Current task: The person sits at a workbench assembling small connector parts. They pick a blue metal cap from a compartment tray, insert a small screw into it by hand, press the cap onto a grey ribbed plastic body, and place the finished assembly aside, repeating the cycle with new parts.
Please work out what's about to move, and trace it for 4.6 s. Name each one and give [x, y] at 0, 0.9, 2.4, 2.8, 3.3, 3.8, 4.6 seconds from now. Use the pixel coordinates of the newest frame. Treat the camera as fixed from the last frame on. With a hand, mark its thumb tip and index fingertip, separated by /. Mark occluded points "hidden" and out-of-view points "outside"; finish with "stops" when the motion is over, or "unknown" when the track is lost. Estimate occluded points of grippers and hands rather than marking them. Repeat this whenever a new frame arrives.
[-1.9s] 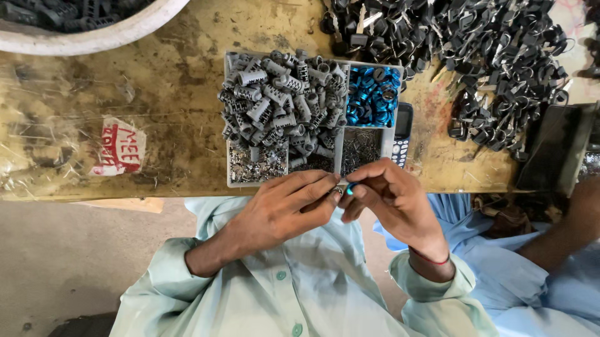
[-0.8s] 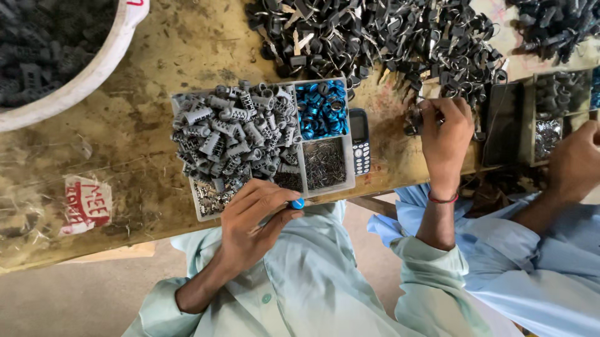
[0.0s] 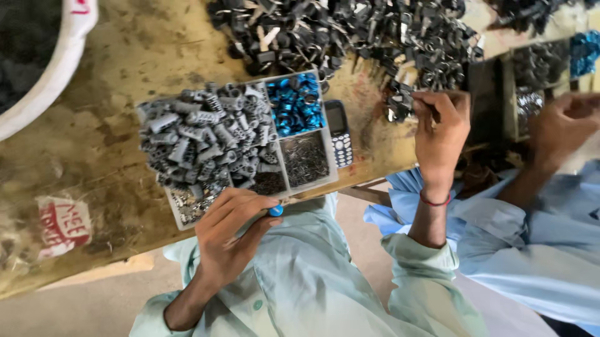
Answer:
blue metal cap: [276, 211] [288, 215] [373, 125] stops
black-headed keys on a ring: [427, 105] [300, 209] [373, 142] stops
left hand: [277, 218]/[272, 200] [281, 227]/[283, 207] [249, 212]/[251, 200] [276, 192]/[276, 179] [268, 198]/[270, 186] [273, 196]/[269, 187] [280, 200]/[281, 191]
right hand: [418, 103]/[420, 95] [311, 210]/[305, 197] [291, 179]/[290, 177] [292, 182]/[284, 185] [289, 190]/[285, 187] [316, 172]/[314, 165] [308, 186]/[312, 178]

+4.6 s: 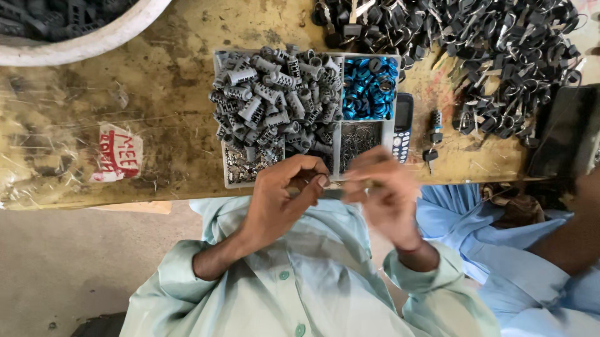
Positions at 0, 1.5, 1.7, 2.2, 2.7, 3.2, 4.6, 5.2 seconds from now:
left hand: [319, 181]/[322, 173] [353, 173]/[355, 170] [355, 172]/[356, 174] [352, 173]/[354, 176] [340, 185]/[341, 187] [311, 204]/[312, 203] [327, 202]/[328, 191] [328, 197]/[331, 186]
right hand: [352, 175]/[360, 168] [363, 176]/[380, 157] [362, 179]/[371, 150] [361, 178]/[367, 163] [376, 166]/[382, 151] [330, 160]/[332, 148] [366, 97]/[368, 90] [377, 85]/[381, 77]

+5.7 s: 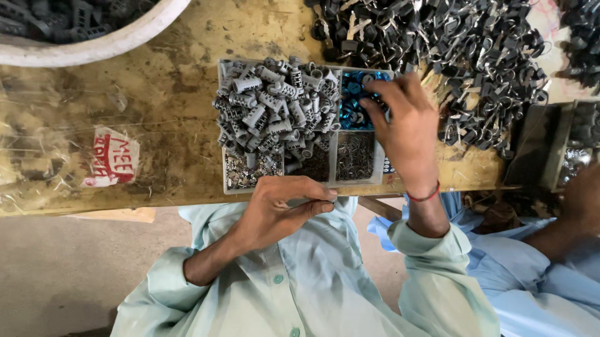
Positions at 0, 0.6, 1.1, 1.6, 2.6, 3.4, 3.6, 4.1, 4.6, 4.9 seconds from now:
blue metal cap: [425, 139] [425, 139] [425, 139] [425, 139] [336, 176] hidden hidden hidden hidden hidden
grey ribbed lock cylinder: [424, 130] [424, 130] [424, 130] [424, 130] [324, 175] hidden hidden hidden hidden hidden
black-headed keys on a ring: [421, 157] [421, 157] [421, 157] [421, 157] [348, 192] hidden hidden hidden hidden hidden
blue metal cap: hidden [374, 111] [343, 189] [332, 202] hidden hidden hidden hidden hidden hidden
left hand: [326, 206]/[331, 196] [319, 203]/[329, 195] [318, 210]/[331, 198] [321, 209]/[334, 189] [329, 205]/[329, 189] [324, 230]/[318, 232] [291, 218]/[292, 213] [257, 178]/[253, 175] [257, 184]/[255, 174] [300, 185]/[304, 178]
right hand: [369, 101]/[378, 91] [377, 114]/[385, 109] [355, 196]/[346, 182] [338, 204]/[337, 186] [337, 196]/[367, 188] [354, 231]/[348, 179] [359, 171]/[372, 140] [323, 177]/[314, 157] [325, 171]/[326, 166] [329, 178]/[329, 178]

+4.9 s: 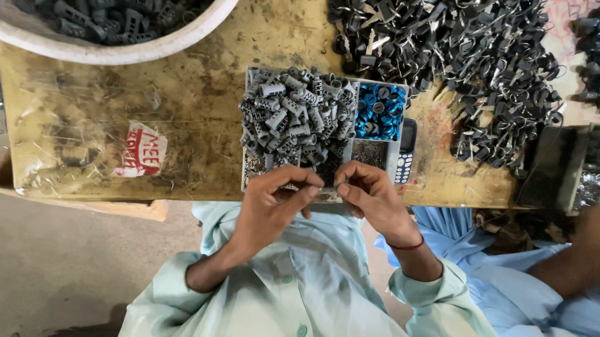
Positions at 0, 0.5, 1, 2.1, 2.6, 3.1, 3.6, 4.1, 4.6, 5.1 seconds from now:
left hand: [312, 189]/[317, 183] [329, 186]/[336, 177] [327, 178]/[328, 169] [328, 188]/[327, 182] [324, 186]/[331, 187] [330, 201]/[333, 200] [305, 207]/[309, 204] [317, 203]/[318, 201] [326, 198]/[322, 201] [329, 198]/[324, 187]
right hand: [340, 186]/[340, 186] [342, 186]/[338, 187] [340, 178]/[351, 162] [366, 188]/[368, 182] [338, 196]/[346, 190] [336, 206]/[340, 195] [343, 196]/[338, 180] [346, 195]/[335, 178] stops

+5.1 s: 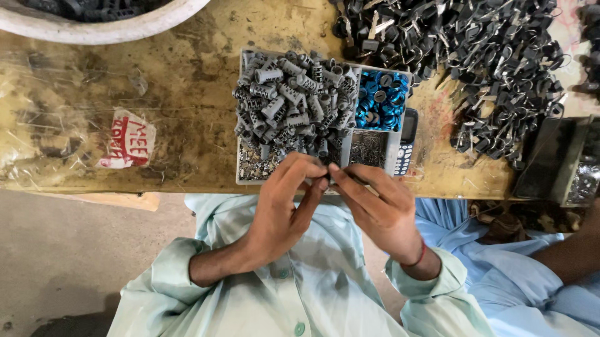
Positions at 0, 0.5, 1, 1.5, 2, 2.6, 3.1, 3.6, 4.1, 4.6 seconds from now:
blue metal cap: hidden hidden [351, 184] [336, 197] [341, 202] [339, 190] [335, 195] [435, 135] [440, 136] [440, 136]
grey ribbed lock cylinder: hidden hidden [343, 186] hidden hidden hidden hidden [435, 126] [441, 128] [441, 128]
black-headed keys on a ring: hidden hidden hidden hidden [472, 102] [434, 164] [348, 194] [433, 153] [439, 153] [439, 153]
left hand: [326, 190]/[321, 179] [332, 206]/[335, 196] [326, 209]/[333, 199] [333, 207]/[341, 185] [337, 213]/[344, 192] [334, 199]/[341, 179] [328, 206]/[336, 187] [287, 181]/[285, 173] [271, 175]/[269, 169] [277, 175]/[272, 168]
right hand: [345, 189]/[335, 171] [386, 104]/[388, 98] [357, 191]/[362, 183] [341, 196]/[336, 179] [469, 96]/[468, 88] [450, 152]/[442, 158] [355, 197]/[351, 181] [434, 159]/[454, 132] [334, 173]/[337, 162] [339, 166]/[343, 159]

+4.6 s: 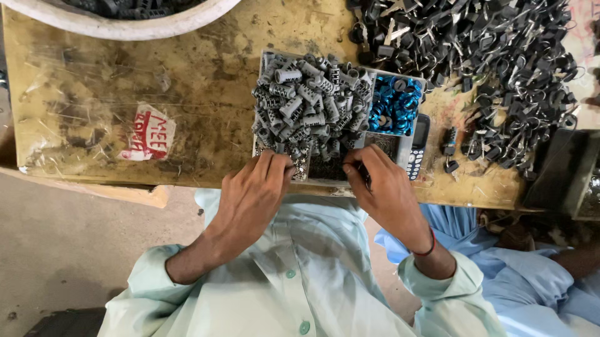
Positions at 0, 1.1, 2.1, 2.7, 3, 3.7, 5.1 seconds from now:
left hand: [288, 175]/[283, 168] [283, 185]/[278, 180] [289, 185]/[299, 172] [301, 198]/[305, 188] [301, 193]/[307, 185] [312, 196]/[320, 186] [332, 195]/[340, 180]
right hand: [349, 168]/[353, 162] [349, 174]/[345, 167] [349, 176]/[349, 173] [385, 210]/[386, 209] [474, 227]/[471, 215] [354, 200]/[350, 199] [353, 193]/[343, 194]

